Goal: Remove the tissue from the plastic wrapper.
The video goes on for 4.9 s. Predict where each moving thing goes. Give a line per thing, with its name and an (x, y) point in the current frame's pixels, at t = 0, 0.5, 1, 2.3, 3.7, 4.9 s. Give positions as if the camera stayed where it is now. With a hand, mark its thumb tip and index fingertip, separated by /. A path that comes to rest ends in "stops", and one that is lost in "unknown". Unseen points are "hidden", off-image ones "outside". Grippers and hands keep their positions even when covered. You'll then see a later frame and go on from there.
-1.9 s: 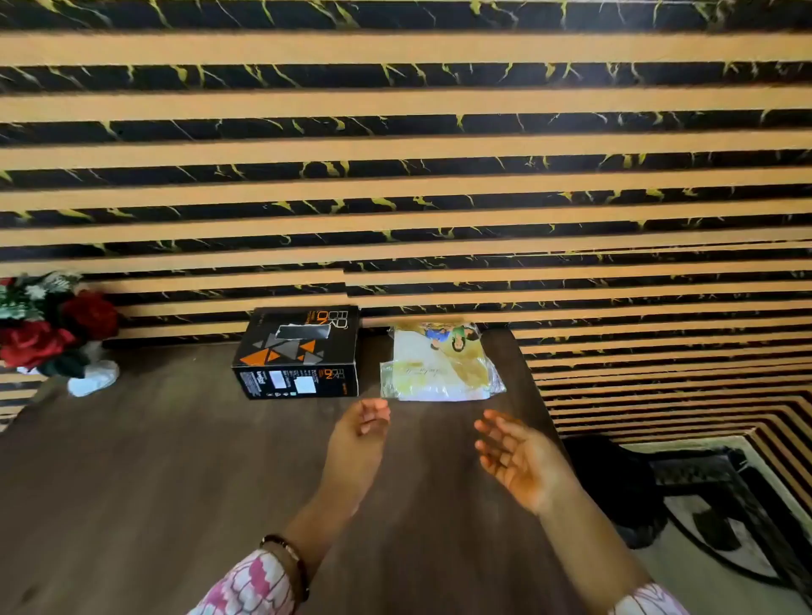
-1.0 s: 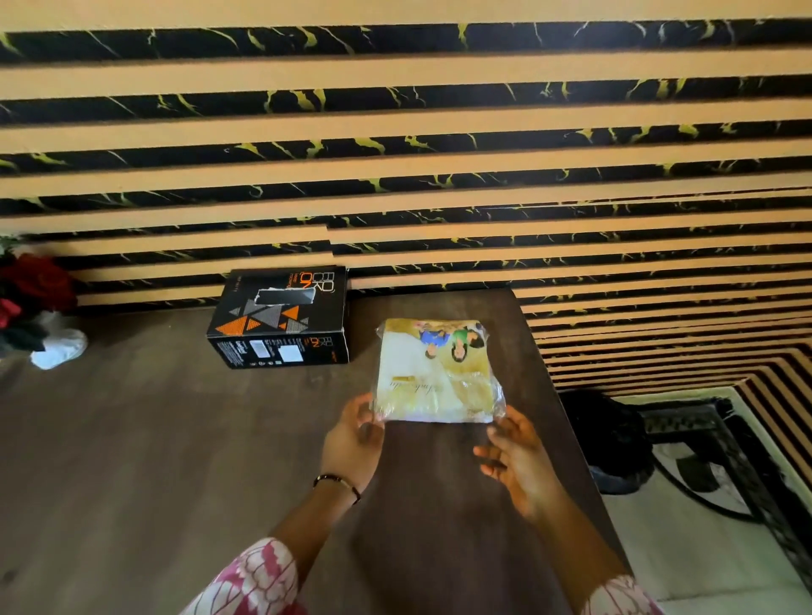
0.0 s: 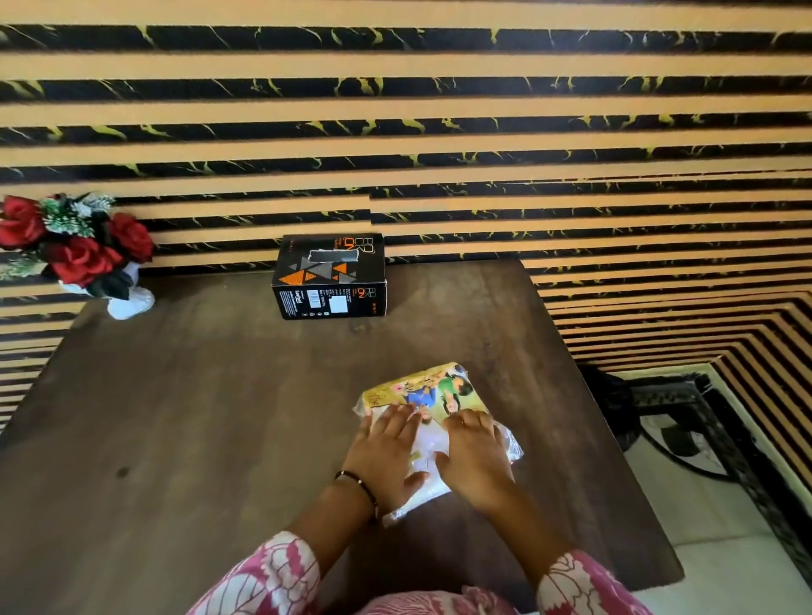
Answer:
clear plastic wrapper with yellow print: (431, 425) (425, 431) (426, 422) (423, 383) (438, 381) (438, 390)
stack of white tissues with orange border: (431, 437) (427, 442) (426, 435) (422, 389) (431, 377) (411, 401)
left hand: (426, 465)/(417, 405) (414, 453)/(422, 409) (434, 469)/(422, 405) (420, 444)/(401, 369) (458, 408)/(468, 414) (503, 395)/(505, 396)
right hand: (434, 445)/(445, 413) (442, 428)/(457, 428) (447, 427)/(443, 426) (447, 435)/(438, 430) (456, 446)/(451, 442) unknown

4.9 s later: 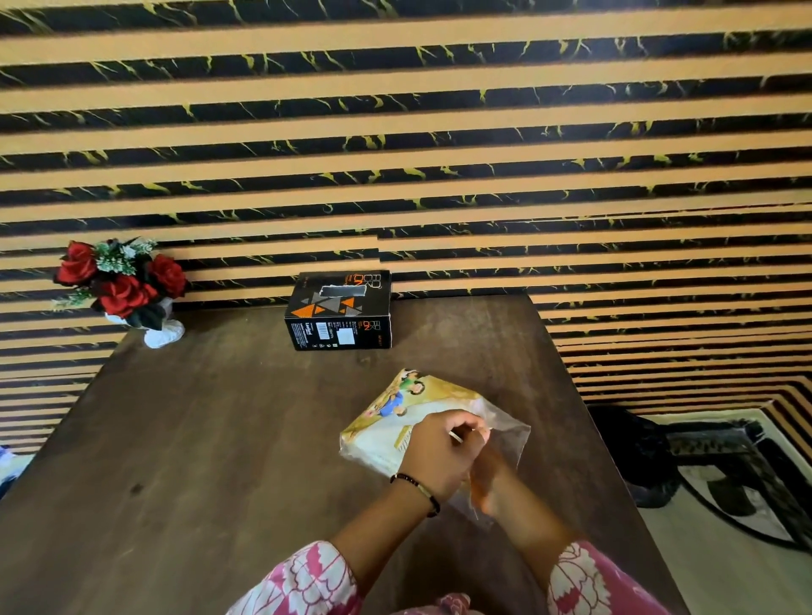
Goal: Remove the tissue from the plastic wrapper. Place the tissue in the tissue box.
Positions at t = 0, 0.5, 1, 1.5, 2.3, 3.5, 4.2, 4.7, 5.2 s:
clear plastic wrapper with yellow print: (419, 416) (417, 425) (433, 446) (371, 440) (371, 444) (218, 467) (171, 479) stops
stack of white tissues with orange border: (400, 429) (398, 438) (437, 447) (529, 424) (525, 435) stops
black tissue box with orange triangles: (340, 309) (340, 309) (340, 309) (340, 309) (340, 309) (340, 309) (340, 305) (330, 336) (323, 410)
left hand: (485, 424)/(488, 426) (473, 425)/(466, 404) (357, 403)/(368, 429) (287, 446)/(292, 465) (351, 507)/(360, 539) (118, 515)/(107, 479) (299, 328)/(282, 310) (287, 370)/(283, 349) (253, 452)/(238, 419)

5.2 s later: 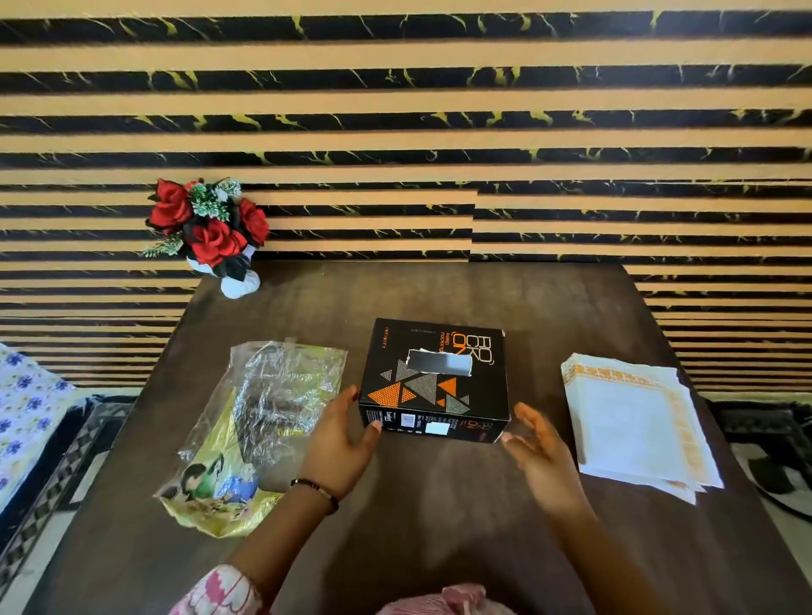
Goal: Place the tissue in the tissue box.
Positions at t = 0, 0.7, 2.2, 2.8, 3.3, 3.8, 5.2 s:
black tissue box with orange triangles: (435, 379) (441, 409) (432, 410) (431, 411) (411, 415) (403, 421) (403, 421)
left hand: (378, 421)/(355, 384) (408, 398)/(395, 367) (477, 409)/(453, 361) (476, 411)/(453, 364) (456, 421)/(435, 368) (447, 424)/(426, 371) (472, 483)/(433, 376)
right hand: (500, 436)/(511, 401) (519, 389)/(510, 379) (497, 374)/(487, 345) (519, 371)/(519, 358) (539, 438)/(539, 395) (504, 416)/(515, 382) (482, 379)/(490, 364)

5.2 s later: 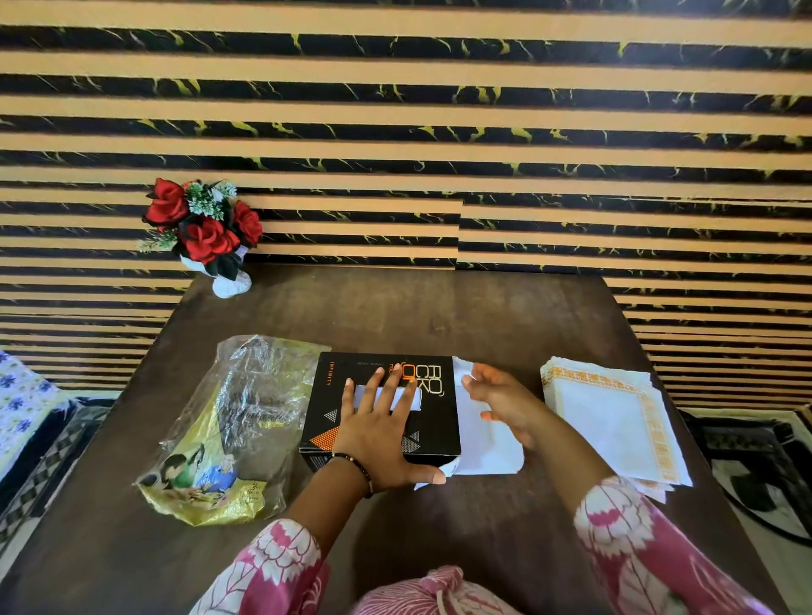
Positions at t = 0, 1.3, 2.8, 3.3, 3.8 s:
stack of white tissues with orange border: (617, 424) (617, 424) (598, 340) (581, 383) (564, 426)
black tissue box with orange triangles: (382, 412) (384, 407) (408, 413) stops
left hand: (447, 472)/(414, 372) (446, 455)/(416, 372) (549, 379)/(614, 429) unknown
right hand: (461, 376)/(470, 363) (448, 360)/(439, 359) (642, 381)/(630, 342) (686, 412)/(670, 384) (628, 416)/(594, 409)

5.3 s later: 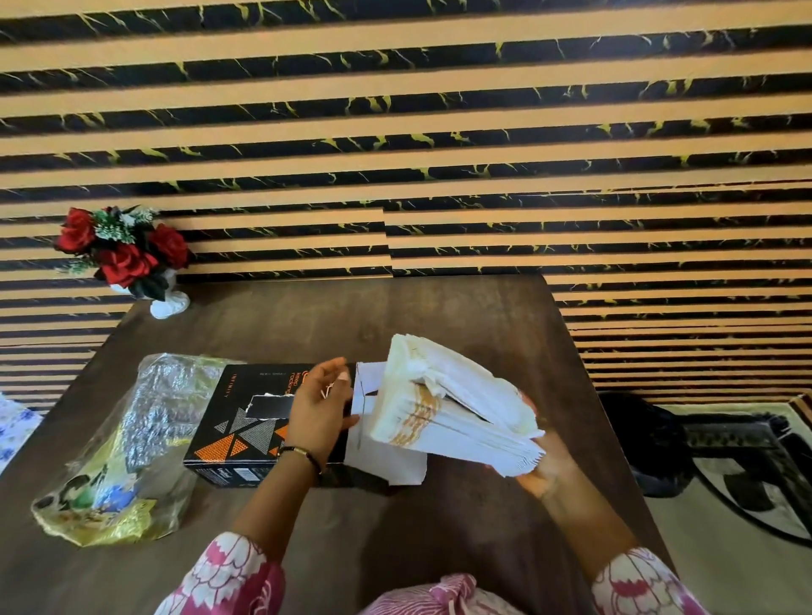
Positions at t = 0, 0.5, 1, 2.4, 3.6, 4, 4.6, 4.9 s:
stack of white tissues with orange border: (454, 408) (453, 439) (452, 468) (445, 470) (447, 480) (446, 487) (440, 474) (436, 473)
black tissue box with orange triangles: (266, 424) (278, 432) (292, 466) stops
left hand: (348, 375)/(351, 362) (344, 427)/(337, 411) (358, 452)/(352, 424) (409, 460)/(363, 394) (391, 479)/(376, 392) (396, 472)/(376, 393) (402, 479)/(375, 394) (401, 472)/(377, 396)

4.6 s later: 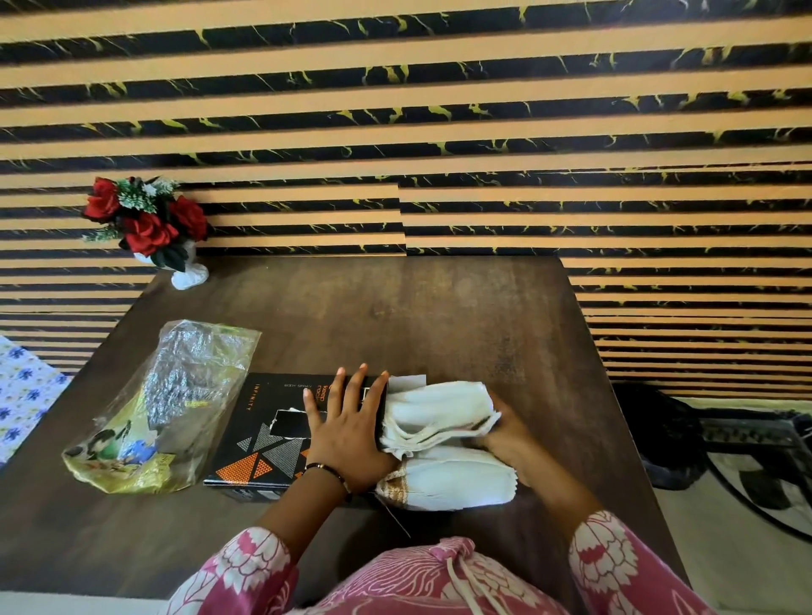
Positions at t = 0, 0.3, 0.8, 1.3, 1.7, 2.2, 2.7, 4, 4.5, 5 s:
stack of white tissues with orange border: (444, 446) (440, 444) (441, 438) (448, 435) (443, 443) (433, 439) (425, 442) (293, 423) stops
left hand: (406, 447)/(383, 366) (406, 441)/(385, 368) (397, 430)/(384, 367) (382, 423)/(385, 370) (381, 417)/(385, 369) (382, 417)/(385, 370) (395, 412)/(385, 368) (400, 413)/(386, 373) (397, 418)/(385, 373) (393, 419)/(399, 385)
right hand: (461, 440)/(457, 408) (462, 415)/(480, 393) (399, 468)/(391, 400) (381, 476)/(362, 424) (484, 425)/(499, 408) (446, 430)/(439, 424) (446, 441)/(438, 426) (379, 464)/(364, 464) (424, 412)/(430, 370) (415, 455)/(388, 411)

